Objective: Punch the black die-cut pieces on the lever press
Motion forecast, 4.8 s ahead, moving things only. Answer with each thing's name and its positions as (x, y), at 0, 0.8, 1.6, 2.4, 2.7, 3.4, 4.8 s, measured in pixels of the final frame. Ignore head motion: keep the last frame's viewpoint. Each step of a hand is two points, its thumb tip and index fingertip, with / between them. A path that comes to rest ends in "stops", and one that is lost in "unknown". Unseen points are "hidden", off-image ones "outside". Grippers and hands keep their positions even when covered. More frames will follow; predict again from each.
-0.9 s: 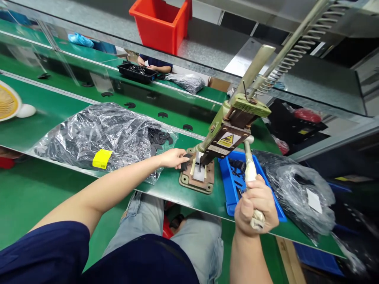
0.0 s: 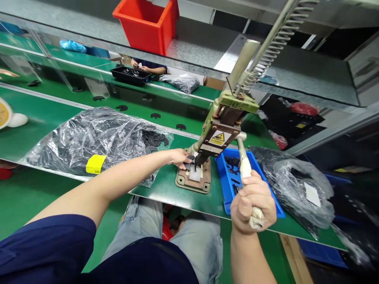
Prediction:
tape-wrapped press lever handle: (247, 174) (310, 145) stops
black half-round die-cut piece with strip: (192, 165) (190, 179) (194, 190) (195, 192) (193, 188) (192, 200) (252, 152)
left hand: (194, 163)/(190, 162) (192, 179)/(183, 178) (200, 187)/(184, 188) (195, 193)/(193, 191) (197, 202)/(194, 186) (196, 188)/(193, 196) (176, 195)/(172, 197)
right hand: (245, 196)/(246, 200) (194, 184)/(193, 179) (200, 197)/(198, 191) (201, 197)/(198, 192) (200, 197)/(197, 192) (192, 199)/(191, 198) (252, 150)/(254, 151)

